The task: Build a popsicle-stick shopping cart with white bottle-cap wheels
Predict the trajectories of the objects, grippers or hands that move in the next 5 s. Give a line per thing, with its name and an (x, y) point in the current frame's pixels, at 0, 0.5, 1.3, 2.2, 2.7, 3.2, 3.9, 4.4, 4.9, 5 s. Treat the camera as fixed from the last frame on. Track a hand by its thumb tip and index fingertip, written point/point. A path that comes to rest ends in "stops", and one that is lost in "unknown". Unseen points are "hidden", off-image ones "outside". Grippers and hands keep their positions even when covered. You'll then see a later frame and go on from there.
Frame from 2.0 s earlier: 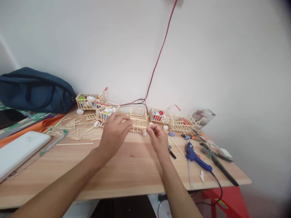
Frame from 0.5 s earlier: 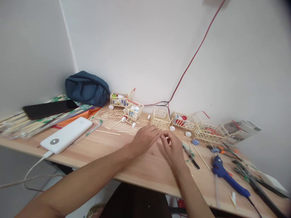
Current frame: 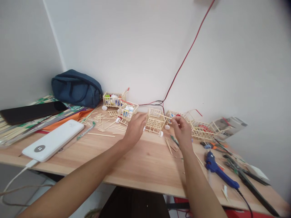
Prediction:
short wooden stick: (158, 115) (159, 115) (159, 115) (160, 114) (166, 129) (165, 138) (162, 151) (162, 151) (161, 151) (164, 153)
black cutting pliers: (247, 181) (247, 181) (247, 181) (247, 181) (247, 181) (247, 181) (243, 175) (257, 172) (252, 181) (251, 184)
left hand: (145, 120)/(150, 115) (148, 120)/(153, 114) (148, 120)/(153, 114) (148, 120)/(152, 112) (165, 132)/(166, 129) (169, 152)/(168, 155) (165, 153)/(167, 155) (163, 154)/(167, 155) (167, 153)/(166, 154) (172, 157)/(168, 157)
right hand: (173, 119)/(171, 121) (170, 117)/(168, 119) (170, 118)/(169, 119) (171, 118)/(170, 119) (169, 130)/(167, 132) (174, 154)/(171, 156) (238, 177)/(244, 180) (257, 177)/(259, 181) unknown

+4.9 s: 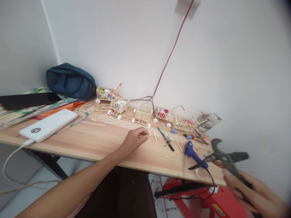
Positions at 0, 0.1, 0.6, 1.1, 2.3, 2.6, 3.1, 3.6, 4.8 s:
short wooden stick: (144, 136) (146, 137) (147, 146) (146, 138) (142, 138) (143, 139) (144, 138) (139, 137) (138, 137)
black cutting pliers: (210, 156) (206, 156) (173, 140) (172, 141) (157, 148) (157, 150) (156, 146) (150, 144) (168, 142)
left hand: (148, 137)/(148, 138) (151, 139)/(149, 140) (154, 146)/(150, 148) (149, 138)/(147, 140) (151, 141)/(147, 142) (151, 143)/(146, 143) (150, 139)/(148, 140) (143, 138)/(143, 139) (141, 135)/(142, 136)

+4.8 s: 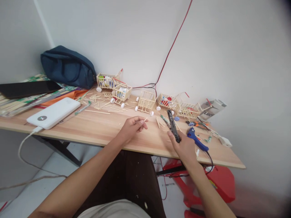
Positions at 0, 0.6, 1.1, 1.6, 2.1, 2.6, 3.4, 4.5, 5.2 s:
short wooden stick: (143, 123) (136, 118) (133, 102) (141, 96) (139, 97) (143, 106) stops
black cutting pliers: (174, 127) (214, 132) (217, 134) (220, 136) (223, 138) (218, 135) stops
blue hot glue gun: (196, 139) (196, 139) (196, 139) (196, 139) (196, 139) (195, 136) (198, 138) hidden (173, 122)
left hand: (147, 121)/(147, 122) (141, 114)/(139, 117) (136, 102)/(137, 101) (141, 94)/(145, 95) (141, 98)/(144, 96) (143, 104)/(145, 105) stops
right hand: (169, 132)/(173, 140) (203, 137)/(211, 138) unknown

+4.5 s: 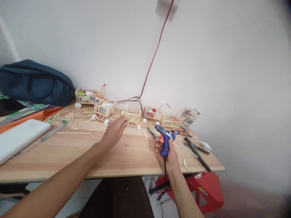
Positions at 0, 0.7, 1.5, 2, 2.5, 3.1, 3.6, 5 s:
short wooden stick: (130, 121) (129, 120) (130, 134) (129, 140) (128, 141) (128, 141) (128, 141) (114, 135)
long wooden stick: (74, 133) (74, 133) (74, 133) (74, 133) (74, 133) (74, 133) (77, 135) (101, 141)
blue hot glue gun: hidden (158, 140) (159, 140) (159, 140) (183, 141) (179, 148) (180, 150) (180, 150)
left hand: (127, 122)/(130, 123) (127, 122)/(129, 122) (129, 133)/(129, 136) (126, 140)/(127, 143) (126, 140)/(127, 142) (121, 140)/(125, 141) (79, 126)/(85, 124) (103, 142)/(104, 142)

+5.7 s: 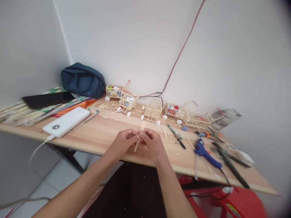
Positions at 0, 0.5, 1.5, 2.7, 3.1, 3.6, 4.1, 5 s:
short wooden stick: (142, 130) (148, 133) (146, 130) (149, 131) (149, 131) (149, 132) (150, 132) (152, 130)
long wooden stick: (139, 137) (146, 140) (142, 134) (146, 132) (145, 133) (145, 134) (146, 134) (146, 128)
left hand: (142, 136)/(138, 140) (152, 140)/(146, 145) (146, 134)/(143, 139) (143, 135)/(142, 141) (142, 137)/(143, 141) (142, 137)/(145, 139) (142, 137)/(144, 141) (148, 128)/(148, 127)
right hand: (139, 131)/(139, 136) (148, 131)/(148, 134) (146, 125)/(146, 122) (154, 125)/(156, 124) (154, 126)/(157, 124) (154, 126)/(156, 124) (155, 126)/(156, 124) (155, 130)/(157, 132)

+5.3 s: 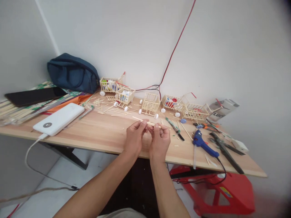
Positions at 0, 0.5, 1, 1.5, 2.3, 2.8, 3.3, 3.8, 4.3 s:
short wooden stick: (153, 125) (151, 122) (149, 125) (147, 128) (147, 131) (151, 132) (151, 136) (147, 138) (149, 134)
long wooden stick: (146, 122) (144, 119) (145, 119) (146, 120) (149, 124) (153, 125) (154, 128) (150, 132) (152, 130)
black cutting pliers: (226, 151) (226, 151) (226, 151) (226, 151) (226, 151) (226, 151) (226, 151) (226, 151) (221, 144)
left hand: (148, 121)/(148, 121) (146, 118)/(145, 119) (149, 116)/(148, 119) (151, 118)/(149, 121) (156, 126)/(154, 130) (157, 126)/(157, 130) (158, 126)/(155, 135) (155, 131)/(152, 137) (153, 134)/(150, 141)
right hand: (156, 124)/(157, 125) (158, 125)/(153, 121) (155, 131)/(153, 130) (154, 131)/(148, 132) (146, 137)/(145, 140) (149, 138)/(146, 141) (167, 140)/(163, 139) (214, 153)/(216, 148) (217, 147)/(217, 143)

